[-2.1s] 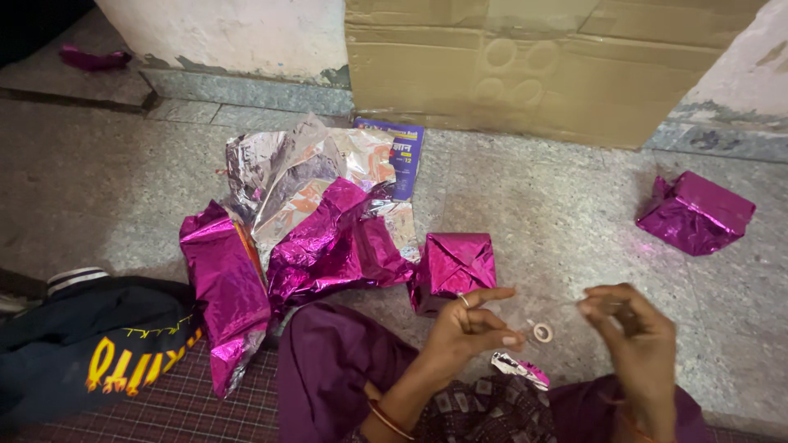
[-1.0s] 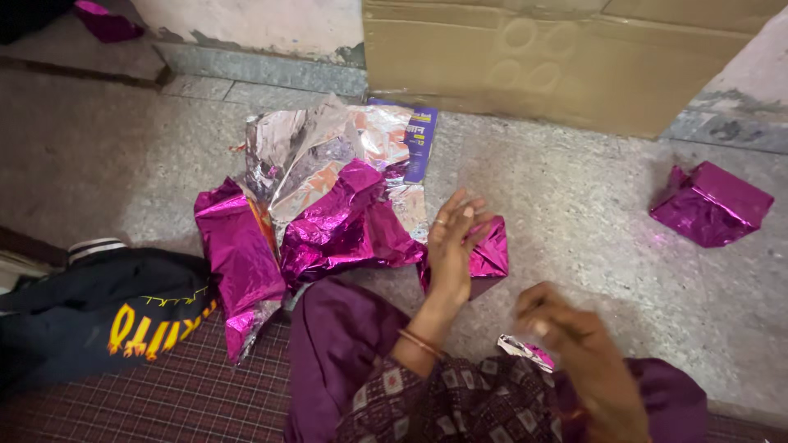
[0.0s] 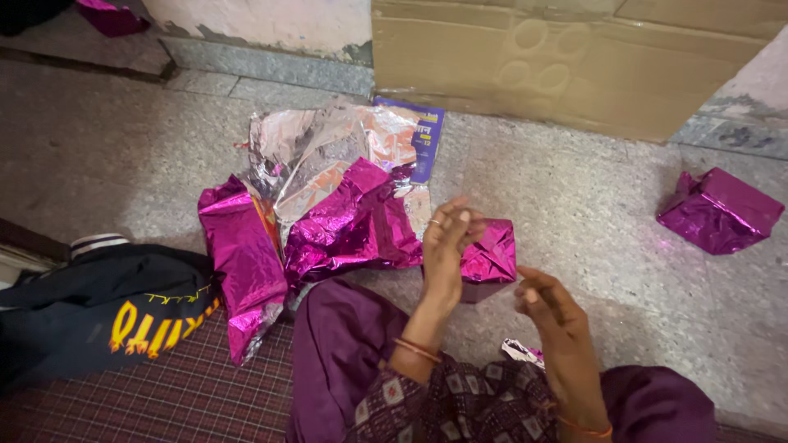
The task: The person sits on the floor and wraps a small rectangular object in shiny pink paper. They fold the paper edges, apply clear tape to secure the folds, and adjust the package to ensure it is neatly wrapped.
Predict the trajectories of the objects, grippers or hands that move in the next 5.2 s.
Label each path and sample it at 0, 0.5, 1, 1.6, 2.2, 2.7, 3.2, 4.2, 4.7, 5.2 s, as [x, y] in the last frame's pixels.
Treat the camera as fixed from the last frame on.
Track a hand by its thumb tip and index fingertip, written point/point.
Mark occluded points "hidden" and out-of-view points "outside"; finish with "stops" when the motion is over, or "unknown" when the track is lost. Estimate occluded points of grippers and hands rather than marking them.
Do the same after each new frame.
strip of clear tape: [470, 213] [536, 293] [559, 255] [523, 252] [457, 200] [440, 201] [443, 206] [512, 247] [506, 237] [480, 233]
left hand: [465, 219]/[466, 204] [521, 295]/[528, 280] [530, 271]/[537, 253] [512, 253]/[510, 232] [453, 208]/[454, 194] [435, 209]/[431, 196] [440, 210]/[440, 201] [499, 261]/[510, 240] [492, 259]/[499, 239] [472, 249]/[469, 233]
right hand: [528, 295]/[517, 276] [542, 297]/[546, 278] [583, 255]/[587, 249] [526, 271]/[535, 246] [502, 297]/[494, 296] [421, 308]/[433, 293] [473, 289]/[476, 266] [518, 245]/[512, 235] [516, 237]/[509, 225] [491, 230]/[489, 218]

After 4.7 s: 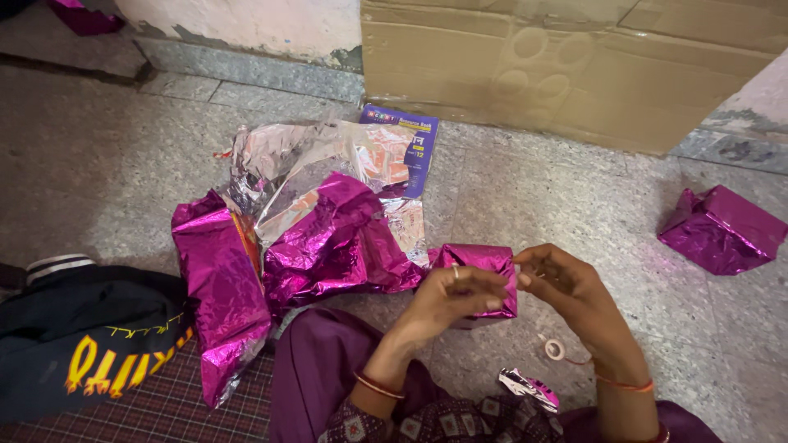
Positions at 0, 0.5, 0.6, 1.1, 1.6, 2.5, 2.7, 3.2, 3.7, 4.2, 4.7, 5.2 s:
box wrapped in shiny pink paper with one open end: [475, 273] [475, 273] [475, 273] [475, 273] [475, 273] [475, 273] [475, 273] [476, 297] stops
strip of clear tape: [512, 281] [482, 271] [481, 273] [474, 271] [472, 270] [468, 275] [469, 277] [468, 283] [465, 286] [465, 285] hidden hidden
left hand: [496, 306]/[504, 282] [474, 290]/[470, 272] [472, 290]/[468, 272] [472, 291]/[464, 282] [470, 293]/[460, 283] [464, 293]/[458, 290] [464, 297]/[457, 291] [456, 299]/[439, 267] [455, 298]/[439, 268] [456, 300]/[437, 268] [457, 299]/[428, 262] [479, 284]/[433, 239]
right hand: [524, 281]/[516, 267] [494, 268]/[492, 254] [495, 268]/[493, 253] [484, 265]/[482, 252] [485, 266]/[479, 252] [474, 274]/[475, 252] [474, 276]/[475, 253] [475, 276]/[477, 255] [472, 282]/[476, 256] [473, 280]/[474, 258] [502, 254]/[497, 247] [485, 261]/[482, 247]

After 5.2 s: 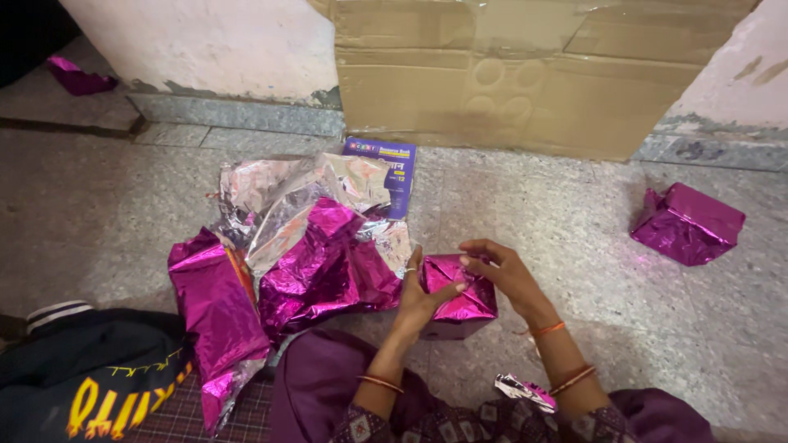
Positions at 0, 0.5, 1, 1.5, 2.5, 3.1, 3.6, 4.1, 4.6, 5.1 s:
left hand: [462, 284]/[417, 247] [458, 286]/[422, 253] [445, 306]/[423, 262] [443, 304]/[423, 262] [436, 267]/[434, 246] [415, 269]/[415, 254] [439, 272]/[426, 246] [452, 284]/[430, 246] [453, 289]/[434, 250] [406, 276]/[419, 280]
right hand: [466, 262]/[462, 250] [467, 250]/[458, 252] [463, 259]/[460, 248] [461, 258]/[460, 252] [467, 262]/[461, 258] [507, 274]/[492, 267] [496, 278]/[499, 257] [468, 289]/[484, 254] [468, 289]/[482, 259] [509, 294]/[497, 290]

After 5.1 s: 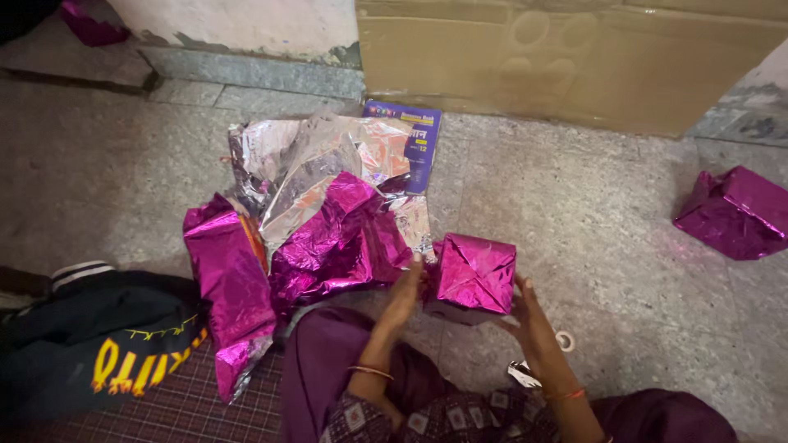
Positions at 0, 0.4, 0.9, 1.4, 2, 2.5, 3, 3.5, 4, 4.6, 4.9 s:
box wrapped in shiny pink paper with one open end: [473, 279] [470, 274] [479, 270] [479, 271] [468, 244] [484, 272] [482, 289] [475, 288] [485, 288] [510, 287] [479, 284]
left hand: [418, 258]/[432, 261] [416, 258]/[437, 239] [427, 270]/[424, 245] [426, 267]/[424, 253] [470, 304]/[418, 236] [456, 324]/[443, 244] [442, 337]/[445, 255] [438, 336]/[449, 276] [438, 332]/[447, 261] [445, 329]/[456, 265] [434, 311]/[423, 257]
right hand: [529, 284]/[515, 276] [558, 282]/[519, 258] [544, 294]/[518, 266] [518, 292]/[520, 276] [482, 310]/[490, 277] [540, 293]/[551, 266] [592, 294]/[598, 286] [471, 300]/[445, 282] [497, 287]/[484, 280] [543, 328]/[548, 275] [487, 349]/[525, 279]

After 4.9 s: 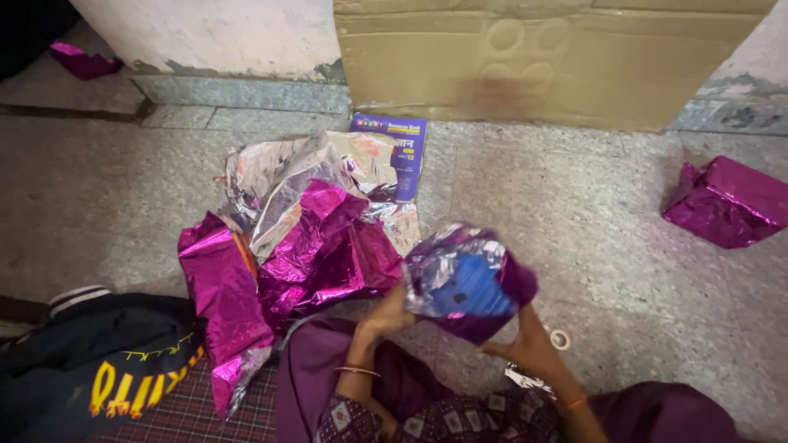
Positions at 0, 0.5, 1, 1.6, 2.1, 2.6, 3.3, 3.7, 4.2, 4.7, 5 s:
box wrapped in shiny pink paper with one open end: [468, 287] [476, 263] [494, 260] [497, 260] [488, 251] [504, 271] [505, 277] [502, 278] [497, 274] [485, 282] [499, 263]
left hand: [426, 316]/[412, 263] [438, 285]/[438, 268] [477, 226]/[457, 207] [489, 199]/[485, 193] [477, 323]/[427, 230] [462, 314]/[430, 232] [466, 320]/[439, 232] stops
right hand: [478, 350]/[511, 279] [453, 323]/[526, 283] [458, 317]/[517, 284] [453, 315]/[512, 285] [453, 317]/[513, 283] [573, 259]/[615, 211] [544, 350]/[523, 280] [547, 294]/[545, 243] [522, 225]/[528, 216] [476, 251]/[468, 243] [564, 223]/[576, 202]

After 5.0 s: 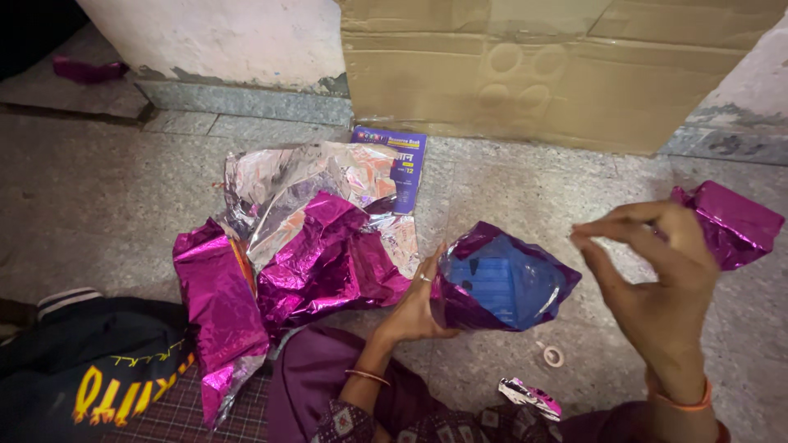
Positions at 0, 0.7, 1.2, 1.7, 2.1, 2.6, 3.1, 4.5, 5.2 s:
box wrapped in shiny pink paper with one open end: [499, 281] [492, 291] [499, 288] [501, 282] [498, 285] [493, 284] [495, 286] [488, 282] [482, 283]
left hand: [463, 335]/[439, 241] [463, 340]/[442, 242] [462, 337]/[445, 241] [465, 340]/[443, 243] [465, 343]/[443, 244] [478, 337]/[445, 261] [474, 312]/[444, 252] [463, 290]/[448, 250] [453, 289]/[443, 247]
right hand: [568, 243]/[580, 223] [499, 263]/[490, 238] [515, 235]/[507, 204] [606, 241]/[612, 230] [505, 352]/[529, 286] [492, 337]/[506, 305] [490, 320]/[505, 292] [505, 290]/[516, 296] [505, 290]/[520, 288]

